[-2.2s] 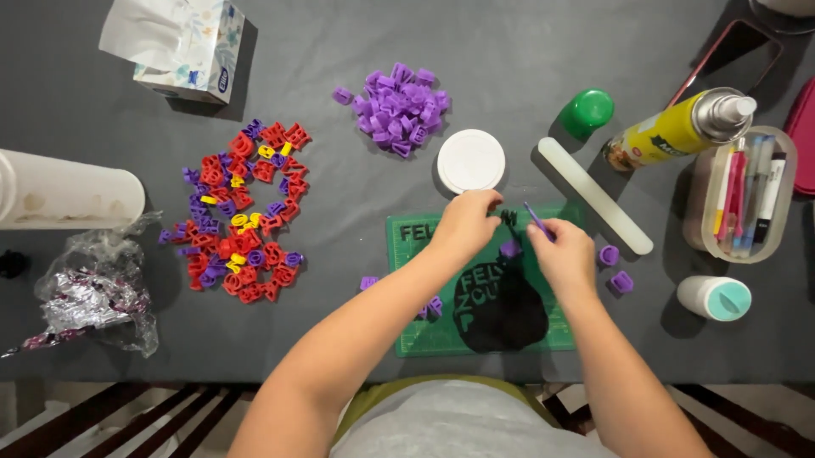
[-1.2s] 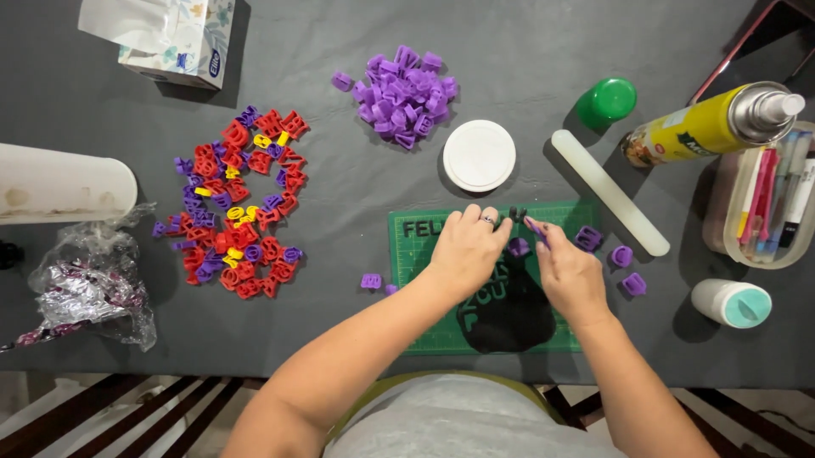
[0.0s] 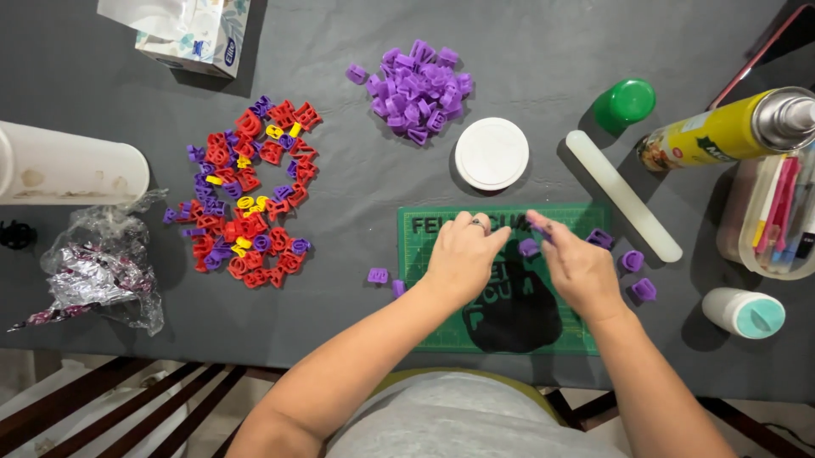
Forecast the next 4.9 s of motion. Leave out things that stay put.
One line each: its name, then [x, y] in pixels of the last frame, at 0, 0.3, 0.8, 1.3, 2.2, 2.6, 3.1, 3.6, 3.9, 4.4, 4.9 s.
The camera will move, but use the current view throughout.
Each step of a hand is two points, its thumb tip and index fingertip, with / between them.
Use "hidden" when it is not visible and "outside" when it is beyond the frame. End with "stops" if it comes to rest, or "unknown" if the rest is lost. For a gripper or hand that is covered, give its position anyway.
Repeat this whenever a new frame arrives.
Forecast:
thin purple craft tool: [542, 232] [545, 237] [546, 236] [535, 235] [537, 243] [533, 246] [541, 245] [725, 268] [681, 280] [589, 286] [560, 315]
purple letter cutter P: hidden hidden hidden hidden hidden hidden hidden [577, 282] [577, 282] [573, 276] [515, 296]
left hand: [494, 237]/[503, 237] [510, 241]/[517, 239] [512, 238]/[523, 229] [513, 239]/[522, 226] [507, 242]/[520, 226] [508, 237]/[519, 226] [512, 240]/[522, 231] [387, 230]/[386, 233] [374, 275]/[377, 280] [468, 307]/[474, 296] [512, 314]/[513, 287]
right hand: [547, 246]/[539, 226] [546, 253]/[544, 235] [544, 249]/[544, 234] [544, 243]/[536, 226] [544, 252]/[540, 238] [544, 256]/[541, 242] [551, 253]/[548, 237] [708, 259]/[713, 264] [664, 275]/[670, 296] [576, 292]/[585, 290] [549, 331]/[540, 325]

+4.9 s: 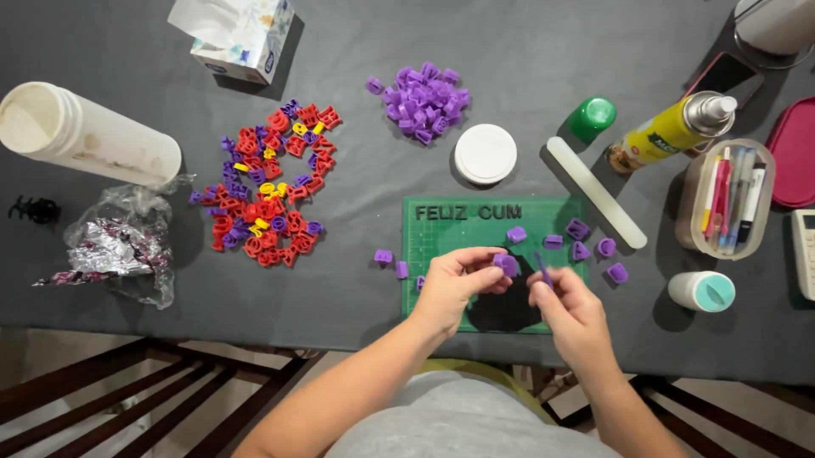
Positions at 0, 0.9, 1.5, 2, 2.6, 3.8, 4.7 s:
thin purple craft tool: [544, 271] [559, 293] [565, 284] [565, 265] [538, 199] [553, 202] [488, 292]
purple letter cutter P: [506, 265] [508, 273] [542, 276] [555, 281] [570, 287] stops
purple letter cutter L: [516, 235] [516, 235] [516, 235] [516, 235] [516, 235] [516, 235] [469, 288]
black fondant letter P: hidden hidden [511, 264] [520, 238] [529, 212] stops
left hand: [503, 272]/[504, 252] [505, 283]/[507, 265] [504, 266]/[507, 262] [518, 269]/[522, 268] [517, 280]/[521, 274] [449, 266]/[451, 260] [465, 276]/[481, 278]
right hand: [535, 285]/[527, 282] [545, 301]/[564, 317] [553, 286]/[557, 289] [543, 271]/[548, 261] [529, 217]/[534, 213] [537, 218]/[548, 210] [469, 296]/[473, 288]

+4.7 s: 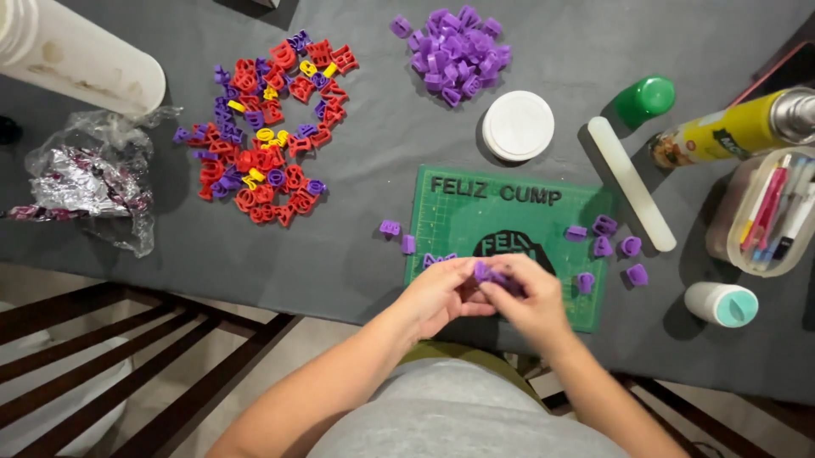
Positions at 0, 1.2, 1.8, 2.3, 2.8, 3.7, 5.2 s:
thin purple craft tool: [504, 281] [512, 282] [504, 272] [502, 275] [502, 271] [506, 269] [427, 295]
purple letter cutter L: [481, 272] [504, 280] [499, 277] [503, 280] hidden hidden [455, 219]
purple letter cutter E: [390, 228] [390, 228] [390, 228] [390, 228] [390, 228] [395, 224] [442, 264]
left hand: [480, 260]/[497, 263] [420, 261]/[426, 256] [415, 267]/[418, 263] [401, 252]/[403, 248] [363, 223]/[363, 220] [391, 229]/[389, 216] [438, 272]/[440, 267]
right hand: [482, 282]/[488, 275] [503, 284]/[510, 289] [499, 278]/[507, 286] [504, 281]/[511, 287] [502, 280]/[510, 287] [504, 278]/[511, 286] [446, 289]/[438, 279]

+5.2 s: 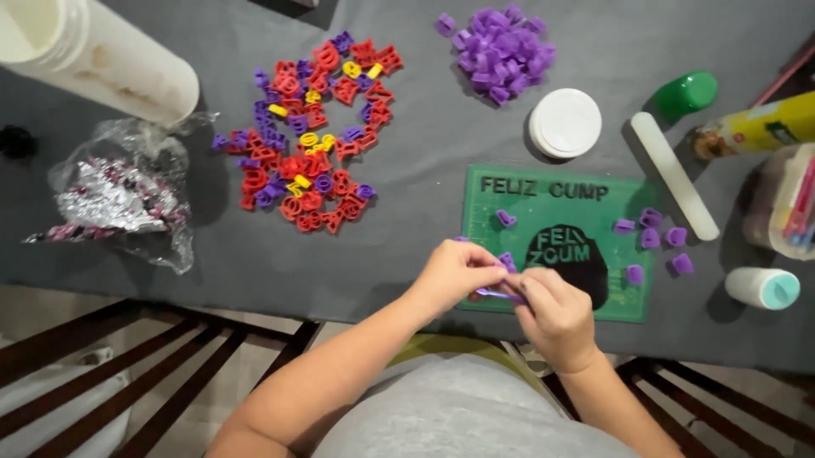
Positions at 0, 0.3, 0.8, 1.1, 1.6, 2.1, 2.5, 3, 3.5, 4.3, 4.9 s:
thin purple craft tool: [498, 295] [605, 303] [578, 275] [572, 272] [561, 267] [560, 264] [559, 271] [556, 262] [555, 264] [613, 266] [603, 265]
purple letter cutter E: [508, 263] [589, 288] [567, 274] [564, 272] [563, 273] [562, 271] [561, 277] [559, 270] [560, 273] [595, 276] [578, 281]
left hand: [504, 272]/[503, 267] [507, 263]/[508, 256] [487, 247]/[494, 244] [485, 248]/[492, 245] [509, 278]/[515, 272] [525, 310]/[536, 304] [528, 311]/[539, 306] [526, 314]/[540, 306] [524, 318]/[542, 307] [552, 307]/[558, 291] [564, 233]/[608, 237]
right hand: [515, 288]/[509, 279] [590, 294]/[596, 296] [570, 277]/[575, 280] [565, 276]/[571, 277] [562, 275]/[570, 279] [561, 278]/[570, 282] [559, 280]/[569, 282] [557, 278]/[567, 282] [557, 277]/[567, 280] [599, 278]/[598, 280] [578, 279]/[579, 277]

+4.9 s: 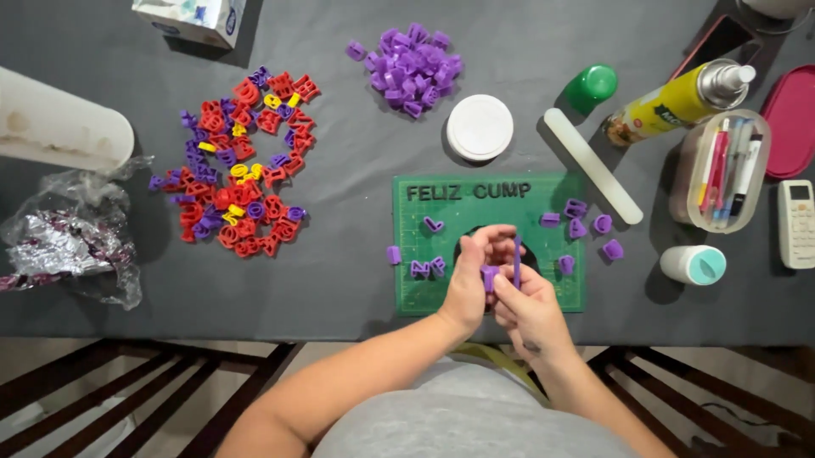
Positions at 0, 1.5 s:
thin purple craft tool: [517, 260] [504, 245]
purple letter cutter E: [490, 277] [492, 252]
left hand: [464, 233]/[514, 232] [485, 262]/[485, 243]
right hand: [495, 275]/[497, 273] [500, 252]/[501, 251]

